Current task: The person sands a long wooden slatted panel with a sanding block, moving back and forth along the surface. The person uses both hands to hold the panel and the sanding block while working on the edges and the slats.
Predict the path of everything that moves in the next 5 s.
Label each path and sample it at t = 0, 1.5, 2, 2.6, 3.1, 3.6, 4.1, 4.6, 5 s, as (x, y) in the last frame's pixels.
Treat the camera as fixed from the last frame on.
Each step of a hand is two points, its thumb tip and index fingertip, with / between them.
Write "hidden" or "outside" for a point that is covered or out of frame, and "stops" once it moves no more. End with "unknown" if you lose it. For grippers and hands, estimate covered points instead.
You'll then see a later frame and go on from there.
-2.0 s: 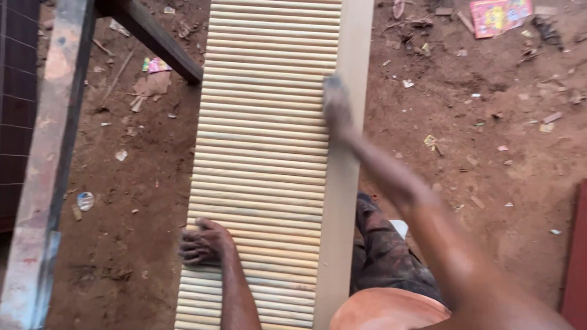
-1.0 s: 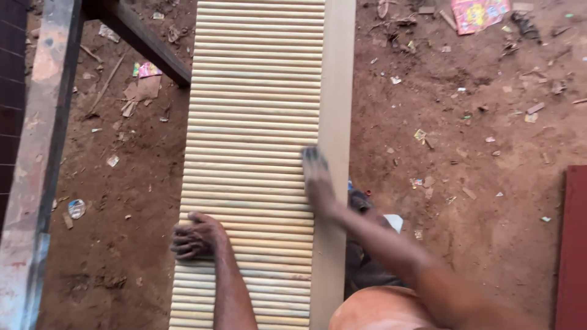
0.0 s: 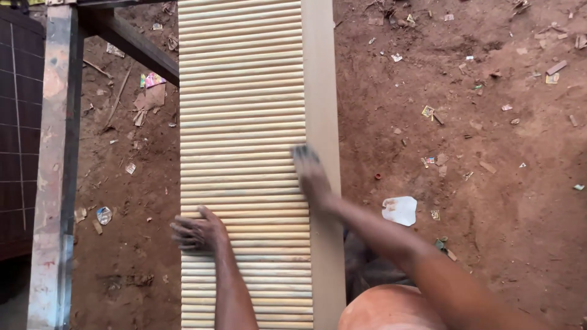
small dark sanding block: (300, 155) (304, 186) (303, 237) outside outside outside (315, 324) outside outside
left hand: (201, 206)/(173, 218) (252, 320)/(224, 322) (252, 317)/(223, 320) outside outside outside outside outside outside
right hand: (303, 168)/(295, 147) (307, 202)/(300, 181) (308, 257)/(301, 238) outside outside outside (319, 324)/(312, 324) outside outside

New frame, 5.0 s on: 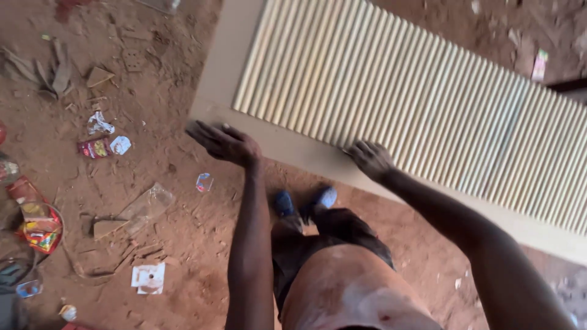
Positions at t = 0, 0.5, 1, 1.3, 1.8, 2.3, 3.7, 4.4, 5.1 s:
small dark sanding block: (353, 149) (325, 138) (353, 152) (461, 189) (482, 197) (521, 209) outside outside outside
left hand: (222, 125)/(196, 122) (220, 122)/(196, 117) (279, 121)/(251, 111) (381, 154)/(347, 143) (387, 152)/(350, 142) (435, 179)/(404, 165) (551, 219)/(524, 207) (557, 220)/(521, 207) (559, 218)/(527, 206)
right hand: (345, 150)/(341, 142) (324, 144)/(319, 136) (358, 158)/(350, 149) (458, 195)/(449, 184) (479, 201)/(470, 191) (511, 208)/(503, 200) outside outside outside

